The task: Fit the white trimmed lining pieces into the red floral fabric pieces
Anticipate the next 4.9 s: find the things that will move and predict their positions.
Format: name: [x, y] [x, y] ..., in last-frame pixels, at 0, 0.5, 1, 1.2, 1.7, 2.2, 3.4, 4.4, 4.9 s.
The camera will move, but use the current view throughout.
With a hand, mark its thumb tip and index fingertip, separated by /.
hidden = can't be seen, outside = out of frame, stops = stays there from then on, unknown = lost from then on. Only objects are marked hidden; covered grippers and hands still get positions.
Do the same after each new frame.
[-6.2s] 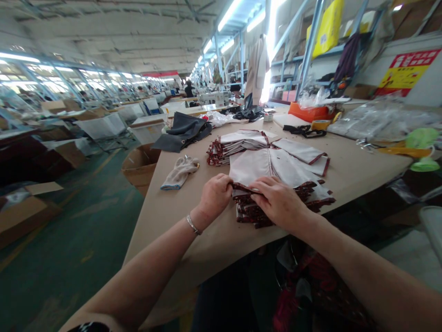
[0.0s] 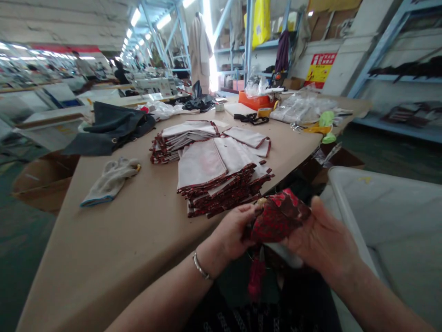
red floral pouch with white lining: [278, 217] [263, 223] [266, 208] [254, 227] [302, 169] hidden [293, 221] stops
red floral pouch with white lining: [200, 163] [200, 163] [200, 163] [200, 163] [200, 163] [200, 164] [190, 160] [277, 245] [263, 217]
left hand: [263, 209]/[261, 213] [256, 223]/[256, 231] [249, 209]/[248, 213] [237, 231]/[234, 238] [242, 219]/[239, 217] [179, 196]/[184, 189] [170, 186]/[173, 189] [262, 220]/[258, 223] [253, 216]/[253, 218]

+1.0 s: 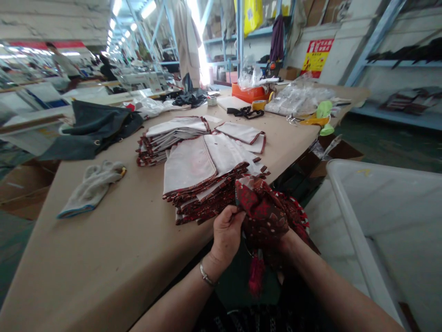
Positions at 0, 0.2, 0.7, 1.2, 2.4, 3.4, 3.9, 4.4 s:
red floral pouch with white lining: [261, 210] [249, 229] [298, 167] hidden [290, 222] stops
red floral pouch with white lining: [188, 166] [188, 166] [188, 166] [185, 166] [172, 163] [270, 262] [258, 219] [257, 224]
left hand: [242, 213]/[241, 217] [231, 236]/[228, 243] [232, 227]/[229, 225] [163, 203]/[169, 194] [151, 193]/[155, 196] [254, 229]/[250, 232] [249, 217]/[249, 219] [257, 232]/[252, 213]
right hand: [262, 211]/[252, 216] [264, 224]/[260, 230] [283, 197]/[278, 195] unknown

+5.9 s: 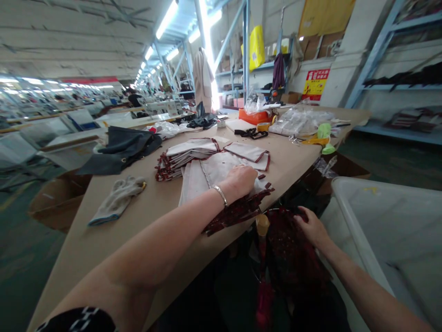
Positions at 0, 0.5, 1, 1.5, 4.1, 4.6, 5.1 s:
red floral pouch with white lining: [290, 247] [277, 292] [277, 292] [277, 292] [277, 292] [277, 292] hidden
red floral pouch with white lining: [221, 169] [222, 186] [196, 179] [194, 211] [254, 241] [273, 247] [289, 252]
left hand: [249, 181]/[252, 183] [236, 167]/[238, 169] [212, 204]/[214, 206] [208, 248]/[210, 257] [243, 244]/[246, 244] [224, 205]/[231, 190] [187, 206]/[195, 201]
right hand: [294, 215]/[296, 209] [240, 181]/[243, 165] [227, 216]/[219, 197] [238, 225]/[226, 220] [276, 242]/[272, 238] unknown

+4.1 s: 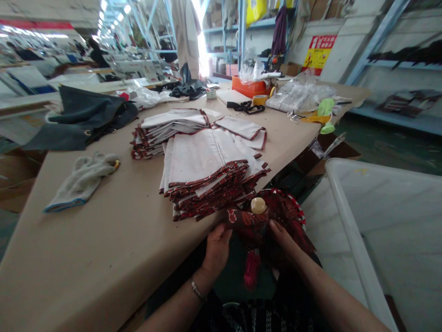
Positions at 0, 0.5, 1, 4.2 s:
red floral pouch with white lining: [247, 224] [266, 229] [280, 233] [289, 220]
red floral pouch with white lining: [193, 157] [193, 157] [191, 158] [246, 218]
left hand: [235, 228]/[238, 227] [214, 192]/[223, 172] [169, 190]/[178, 183] [229, 221]/[232, 223]

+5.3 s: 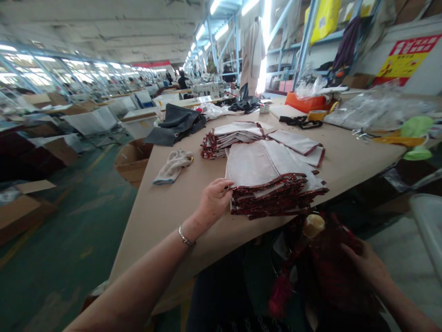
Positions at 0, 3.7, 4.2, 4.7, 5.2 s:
red floral pouch with white lining: [250, 164] [291, 236] outside [335, 260] [342, 271]
left hand: [230, 191]/[236, 186] [282, 237]/[279, 236] [288, 182]/[287, 181] [303, 173]/[305, 175] [306, 177]/[306, 180]

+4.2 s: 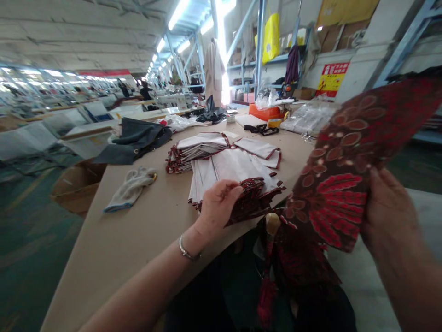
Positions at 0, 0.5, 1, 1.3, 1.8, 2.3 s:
red floral pouch with white lining: [345, 166] [300, 251] [297, 261] stops
left hand: [242, 191]/[242, 190] [261, 178]/[263, 179] [263, 181]/[265, 184] [257, 175]/[261, 179] [261, 173]/[267, 167] [258, 177]/[263, 182]
right hand: [355, 170]/[340, 162] [311, 233]/[314, 226] [294, 219]/[292, 210] [290, 227]/[285, 220] [285, 233]/[279, 228] [291, 241]/[285, 238]

